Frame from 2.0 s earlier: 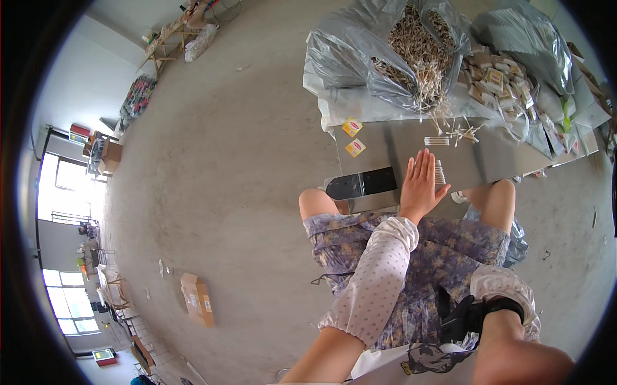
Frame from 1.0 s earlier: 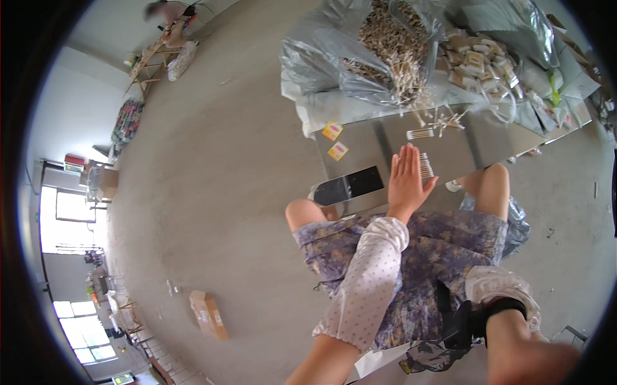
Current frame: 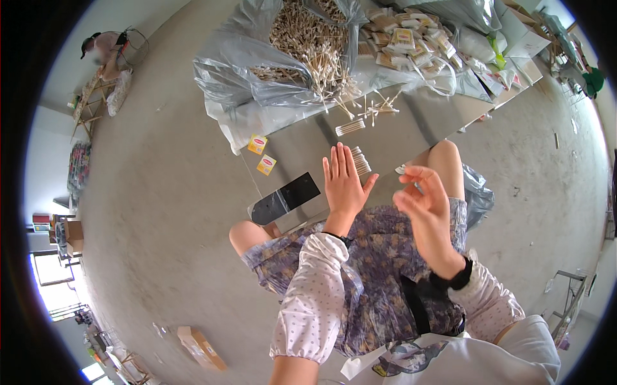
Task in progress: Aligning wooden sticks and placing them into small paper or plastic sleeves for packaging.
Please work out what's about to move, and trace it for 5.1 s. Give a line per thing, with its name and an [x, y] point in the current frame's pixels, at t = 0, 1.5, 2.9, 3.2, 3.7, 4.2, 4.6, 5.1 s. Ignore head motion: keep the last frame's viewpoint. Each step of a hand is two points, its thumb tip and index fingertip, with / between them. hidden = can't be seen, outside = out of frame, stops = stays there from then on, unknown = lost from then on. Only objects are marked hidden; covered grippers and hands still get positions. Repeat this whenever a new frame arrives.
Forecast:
row of cotton swabs: [359, 161] [303, 181] [306, 184] [290, 194] [290, 194] [289, 194] [289, 195] [272, 204]
left hand: [374, 172]/[345, 145] [291, 187]/[283, 175] [279, 195]/[266, 183] [285, 217]/[274, 196] [292, 213]/[280, 191] stops
right hand: [400, 194]/[404, 170] [313, 161]/[300, 140] [311, 163]/[299, 144] [295, 173]/[284, 155] [301, 172]/[288, 154] [301, 173]/[287, 154] [299, 173]/[286, 155] [288, 181]/[271, 162]

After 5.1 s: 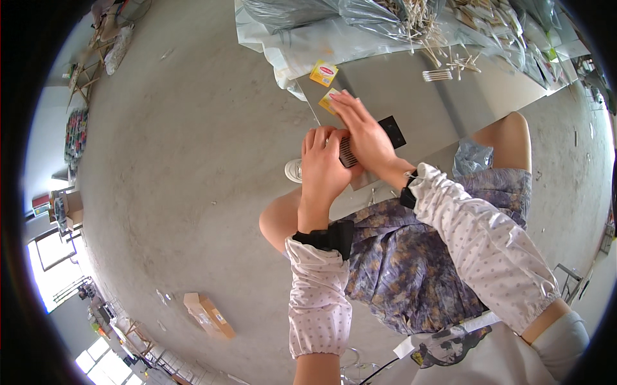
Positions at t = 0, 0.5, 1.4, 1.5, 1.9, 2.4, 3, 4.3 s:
yellow label card: [329, 100] [329, 100] [357, 164] [356, 163] [376, 134] [363, 140] [358, 141] [350, 148]
left hand: [360, 162]/[348, 135] [310, 116]/[296, 114] [358, 165]/[352, 155] [353, 165]/[347, 154] [333, 143]/[290, 135] [340, 147]/[314, 141] [340, 145]/[323, 139] [339, 146]/[325, 140]
right hand: [352, 126]/[335, 99] [399, 120]/[392, 100] [364, 169]/[362, 150] [362, 167]/[364, 156] [376, 127]/[380, 123] [366, 131]/[374, 123] [361, 135]/[368, 127] [358, 142]/[365, 135]

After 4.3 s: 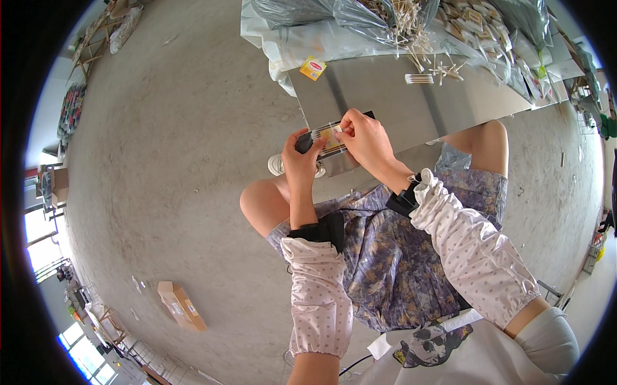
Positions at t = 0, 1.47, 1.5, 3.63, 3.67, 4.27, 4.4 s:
left hand: [322, 138]/[309, 132] [304, 130]/[300, 140] stops
right hand: [339, 135]/[347, 129] [349, 121]/[342, 121] [348, 123]/[342, 124] [352, 139]/[341, 142] [352, 139]/[341, 142] [349, 109]/[337, 103] [350, 107]/[339, 101]

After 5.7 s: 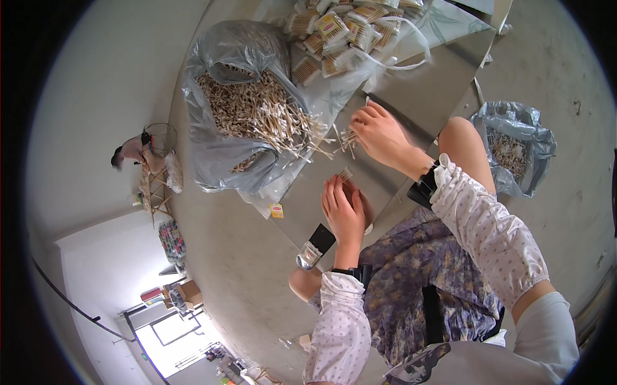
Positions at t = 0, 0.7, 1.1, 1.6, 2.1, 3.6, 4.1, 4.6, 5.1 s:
bunch of loose cotton swabs: [348, 141] [349, 169] [347, 167] [350, 163] [350, 163] [353, 186] [355, 180] [356, 182] [344, 204]
left hand: [355, 191]/[339, 177] [358, 193]/[350, 184] [359, 192]/[351, 184] [359, 193]/[352, 184] [362, 192]/[355, 186] [363, 193]/[342, 183] [359, 193]/[354, 190] [355, 198]/[352, 197] [356, 209]/[340, 204]
right hand: [358, 137]/[353, 125] [347, 163]/[344, 163] [347, 157]/[342, 156] [352, 137]/[338, 132] [522, 152]/[517, 138] [365, 172]/[357, 172] [369, 164]/[360, 166] [373, 146]/[367, 148] [355, 192]/[344, 191]

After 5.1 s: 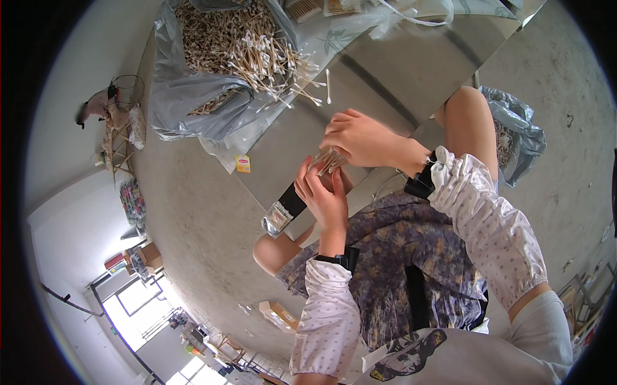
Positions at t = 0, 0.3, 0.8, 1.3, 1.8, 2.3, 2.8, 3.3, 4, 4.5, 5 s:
bunch of loose cotton swabs: [329, 161] [344, 157] [340, 151] [339, 149] [334, 149] [321, 153] [325, 151] [326, 151] [326, 150] [333, 150] [326, 148]
left hand: [338, 169]/[321, 162] [367, 161]/[323, 145] [369, 148]/[315, 137] [368, 148]/[313, 135] [348, 148]/[300, 135] [294, 180]/[267, 167] [301, 157]/[296, 155] [301, 158]/[297, 161] [361, 198]/[354, 186] [368, 141]/[321, 134] [366, 139]/[314, 129]
right hand: [340, 149]/[327, 147] [356, 120]/[339, 113] [353, 117]/[341, 111] [346, 130]/[346, 128] [358, 110]/[357, 110] [349, 152]/[349, 151] [349, 137]/[350, 134] [351, 138]/[350, 136] [357, 139]/[355, 133] [366, 111]/[358, 103] [351, 116]/[347, 111]

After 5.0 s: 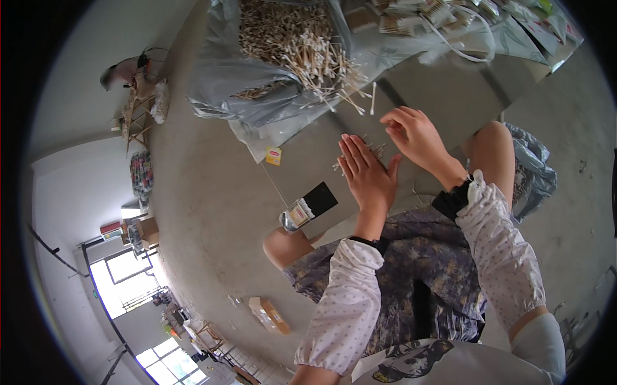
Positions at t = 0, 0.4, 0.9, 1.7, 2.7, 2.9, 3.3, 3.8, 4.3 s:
left hand: [399, 155]/[352, 136] [390, 166]/[344, 151] [401, 173]/[357, 148] [317, 167]/[313, 150] [404, 173]/[359, 144] [410, 180]/[360, 150] unknown
right hand: [390, 131]/[387, 125] [390, 125]/[385, 119] [387, 129]/[382, 123] [386, 123]/[374, 117] [403, 102]/[380, 101] [398, 102]/[377, 102] [391, 104]/[375, 106] [388, 104]/[374, 108] [379, 118]/[364, 117]

